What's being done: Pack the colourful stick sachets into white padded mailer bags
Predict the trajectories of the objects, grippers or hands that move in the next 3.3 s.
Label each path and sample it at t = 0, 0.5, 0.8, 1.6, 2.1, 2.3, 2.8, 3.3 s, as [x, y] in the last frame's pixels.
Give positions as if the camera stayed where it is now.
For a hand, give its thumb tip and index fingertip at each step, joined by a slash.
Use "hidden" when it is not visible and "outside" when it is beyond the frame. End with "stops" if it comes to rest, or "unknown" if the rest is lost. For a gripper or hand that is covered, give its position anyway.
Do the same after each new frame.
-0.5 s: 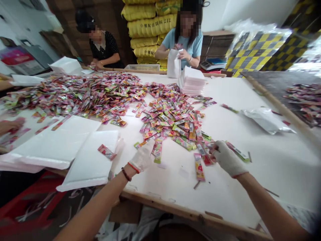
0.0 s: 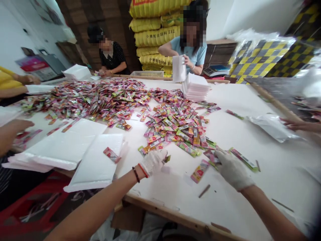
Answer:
bunch of colourful stick sachets: hidden hidden hidden hidden hidden hidden [196, 159] [208, 154]
right hand: [215, 160]/[212, 158] [205, 165]/[204, 168] [201, 135]/[205, 134] [199, 145]/[196, 142] [202, 136]/[199, 136] [202, 141]/[195, 138] [203, 164]/[196, 155] [206, 156]/[204, 152]

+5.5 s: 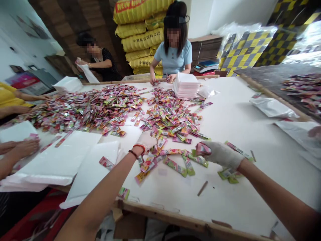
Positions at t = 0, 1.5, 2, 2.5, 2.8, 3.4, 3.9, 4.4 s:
white padded mailer bag: [93, 173] [95, 174] [160, 166] [158, 166] [158, 163] [156, 159] [153, 161] [153, 157]
bunch of colourful stick sachets: hidden hidden [207, 177] [186, 181] [189, 186] [190, 178] [186, 170] [185, 168]
left hand: [157, 140]/[156, 138] [89, 192]/[94, 189] [174, 183]/[175, 181] [179, 171]/[184, 171] [189, 174]/[188, 170] [183, 172]/[185, 176] [178, 162]/[179, 167] [175, 163]/[177, 166]

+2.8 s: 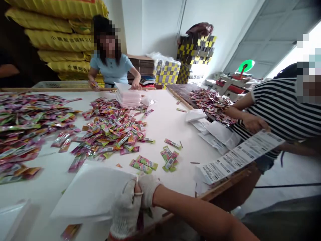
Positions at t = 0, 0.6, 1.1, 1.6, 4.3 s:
white padded mailer bag: [93, 193] [89, 190] [84, 195] [85, 188] [111, 182]
bunch of colourful stick sachets: [140, 197] [138, 188] [136, 181] [132, 181] hidden
left hand: [136, 186]/[137, 181] [130, 186]/[133, 190] [123, 178]/[125, 183] [120, 180]/[123, 183] [134, 180]/[137, 169]
right hand: [139, 198]/[137, 192] [140, 187]/[136, 179] [142, 211]/[146, 209] [143, 188]/[144, 192] [131, 205]/[124, 209]

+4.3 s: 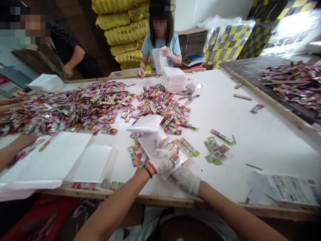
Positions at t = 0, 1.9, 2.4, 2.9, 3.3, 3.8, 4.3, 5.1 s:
white padded mailer bag: [160, 151] [159, 150] [197, 138] [239, 124] stops
filled white padded mailer bag: [146, 124] [146, 124] [165, 103] hidden hidden hidden hidden hidden
bunch of colourful stick sachets: hidden hidden hidden hidden [176, 140] [178, 157] [173, 155] [180, 155]
left hand: [177, 156]/[179, 149] [151, 159]/[144, 152] [163, 120]/[164, 110] [171, 123]/[167, 116] [170, 148]/[173, 137] [160, 156]/[158, 157] [155, 143]/[158, 140] [176, 150]/[180, 147]
right hand: [172, 174]/[167, 174] [171, 152]/[174, 151] unknown

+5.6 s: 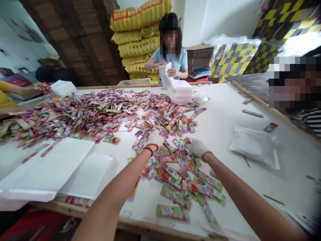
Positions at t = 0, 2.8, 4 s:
bunch of colourful stick sachets: [176, 173] [191, 186] [197, 183]
left hand: [168, 140]/[166, 135] [153, 166]/[156, 162] [169, 175]/[174, 168]
right hand: [186, 146]/[186, 146] [200, 192]/[195, 183] [200, 191]/[198, 188]

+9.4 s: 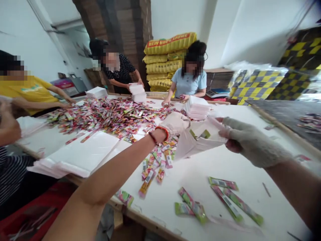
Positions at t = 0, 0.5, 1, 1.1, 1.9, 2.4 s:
white padded mailer bag: [198, 139] [189, 171] [195, 181] [192, 179] [196, 179] [195, 171]
right hand: [215, 132]/[211, 123] [223, 202]/[214, 194] unknown

